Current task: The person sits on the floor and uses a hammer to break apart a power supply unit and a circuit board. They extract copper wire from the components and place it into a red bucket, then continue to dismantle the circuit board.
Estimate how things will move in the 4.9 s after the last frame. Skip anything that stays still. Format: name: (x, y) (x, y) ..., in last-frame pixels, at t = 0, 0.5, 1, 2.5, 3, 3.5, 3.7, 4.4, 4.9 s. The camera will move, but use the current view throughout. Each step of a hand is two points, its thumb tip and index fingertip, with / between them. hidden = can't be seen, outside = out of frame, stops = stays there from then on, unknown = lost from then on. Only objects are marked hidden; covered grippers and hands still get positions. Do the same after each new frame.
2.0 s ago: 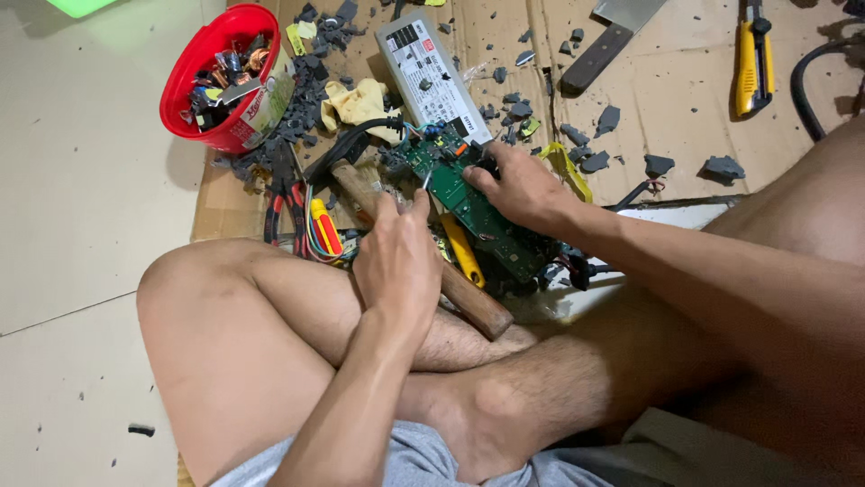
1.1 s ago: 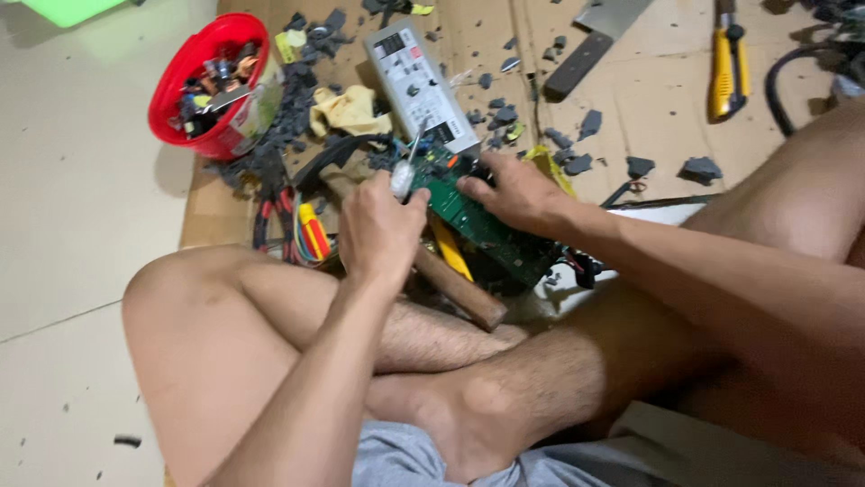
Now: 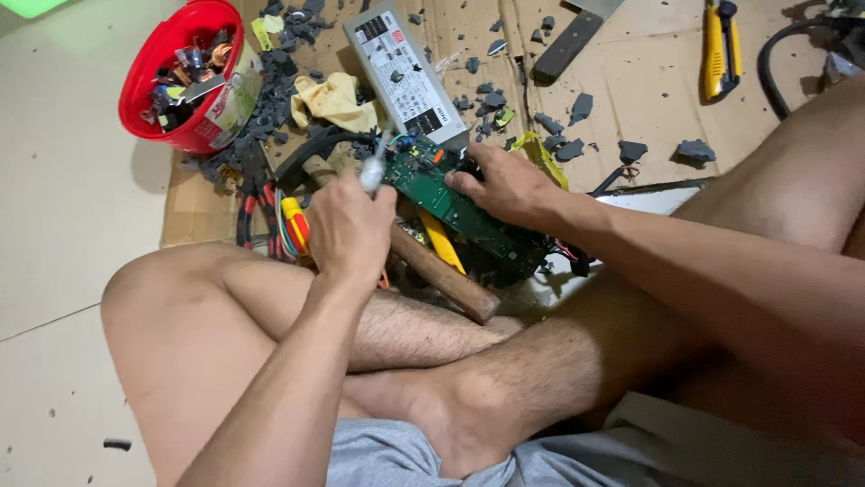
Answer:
small screwdriver with clear handle: (373, 169) (377, 198) (396, 204) (401, 201) (418, 203) (409, 208) (431, 209) (404, 199) (408, 214)
left hand: (384, 193)/(370, 198) (376, 211)/(376, 210) (390, 229)/(396, 212) (416, 238)/(404, 208) (421, 203)/(420, 195) (411, 216)/(420, 212) (435, 223)/(431, 206) (405, 229)/(412, 217) (393, 232)/(406, 231)

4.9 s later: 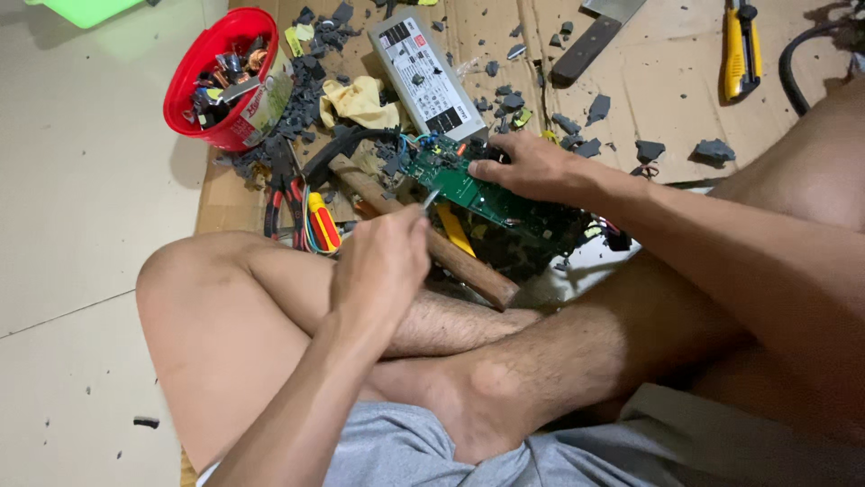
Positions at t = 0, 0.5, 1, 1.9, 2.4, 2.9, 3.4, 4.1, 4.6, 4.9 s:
small screwdriver with clear handle: (426, 204) (416, 197) (414, 200) (425, 178) (423, 179) (425, 189) (419, 182) (423, 165) (420, 182) (419, 191)
left hand: (411, 221)/(423, 221) (411, 221)/(421, 215) (423, 232)/(435, 223) (423, 203)/(428, 204) (427, 203)/(426, 217) (425, 192)/(425, 199) (421, 192)/(422, 179) (417, 174)/(415, 172) (426, 172)/(418, 168) (429, 204)/(431, 196)
right hand: (470, 170)/(486, 170) (476, 169)/(493, 168) (476, 168)/(491, 168) (466, 175)/(484, 179) (462, 180)/(479, 183) (458, 183)/(472, 186) (472, 178)/(483, 168) stops

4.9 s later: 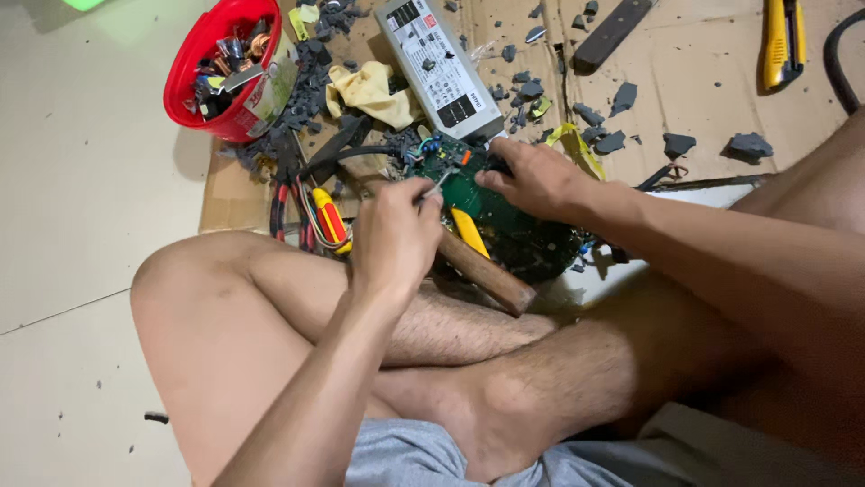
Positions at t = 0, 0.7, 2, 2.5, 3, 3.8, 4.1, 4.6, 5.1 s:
small screwdriver with clear handle: (431, 191) (442, 190) (429, 181) (434, 169) (435, 174) (436, 182) (435, 187) (434, 196) (421, 206)
green circuit board: (499, 199) (503, 201) (493, 198) (494, 199) (496, 200) (498, 199) (503, 221) (497, 219) (488, 221)
left hand: (442, 206)/(444, 196) (440, 189)/(447, 187) (425, 183)/(427, 176) (433, 182)/(434, 184) (422, 207)/(433, 178) (446, 195)/(445, 189) (444, 132)/(454, 139) (431, 198)/(439, 203) (417, 214)/(424, 215)
right hand: (482, 177)/(494, 166) (484, 175)/(488, 161) (469, 169)/(482, 161) (478, 171)/(486, 159) (476, 177)/(486, 165) (477, 175)/(485, 162) (472, 192)/(482, 178) stops

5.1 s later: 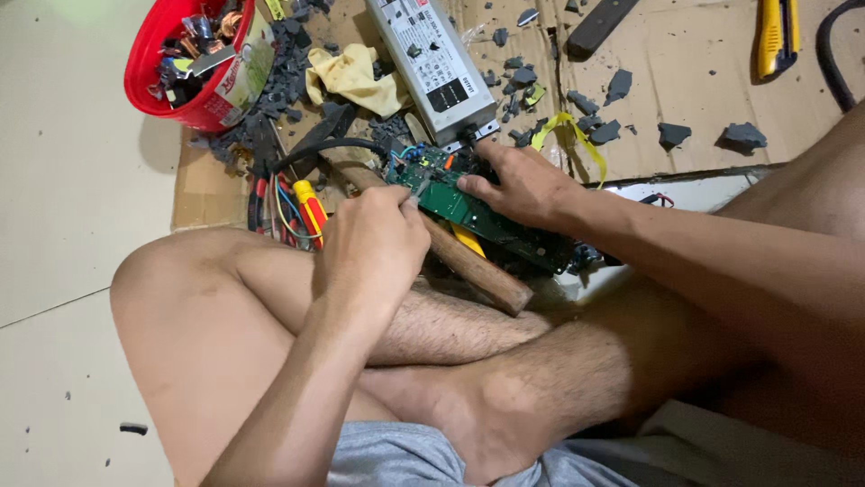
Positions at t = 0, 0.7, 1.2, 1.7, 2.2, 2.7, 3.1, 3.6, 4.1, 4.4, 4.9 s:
small screwdriver with clear handle: (412, 199) (404, 202) (411, 188) (402, 172) (400, 187) (391, 178) (398, 189) (392, 181) (379, 203) (380, 195) (411, 184)
left hand: (408, 207)/(414, 208) (397, 208)/(407, 213) (408, 221)/(409, 212) (410, 209)/(404, 208) (392, 189)/(405, 190) (399, 214)/(399, 211) (405, 221)/(401, 203) (381, 208)/(401, 189) (373, 209)/(379, 208) (369, 209)/(371, 206) (402, 195)/(409, 187)
right hand: (464, 183)/(475, 168) (464, 184)/(475, 165) (466, 184)/(478, 174) (461, 182)/(471, 174) (467, 177)/(472, 161) (465, 182)/(472, 161) (467, 177)/(469, 155) (470, 173)/(482, 159) (457, 195)/(480, 133) (445, 211)/(450, 151) (441, 212)/(450, 160)

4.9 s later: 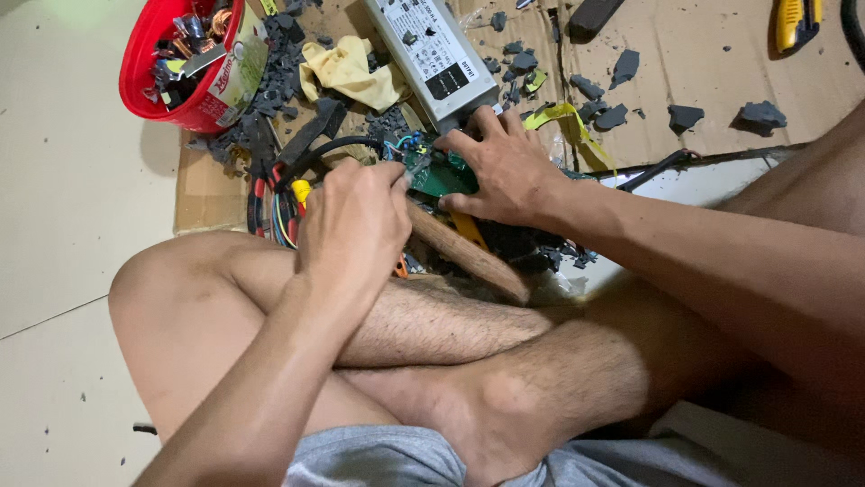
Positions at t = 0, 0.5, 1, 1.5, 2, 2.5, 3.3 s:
left hand: (395, 191)/(403, 182) (378, 206)/(382, 193) (389, 189)/(392, 191) (380, 186)/(394, 180) (387, 205)/(394, 205) (396, 170)/(390, 176) (399, 199)/(405, 204)
right hand: (439, 206)/(447, 152) (431, 205)/(447, 153) (438, 206)/(448, 157) (439, 204)/(445, 152) (441, 207)/(451, 153) (440, 213)/(469, 153) (431, 221)/(471, 158)

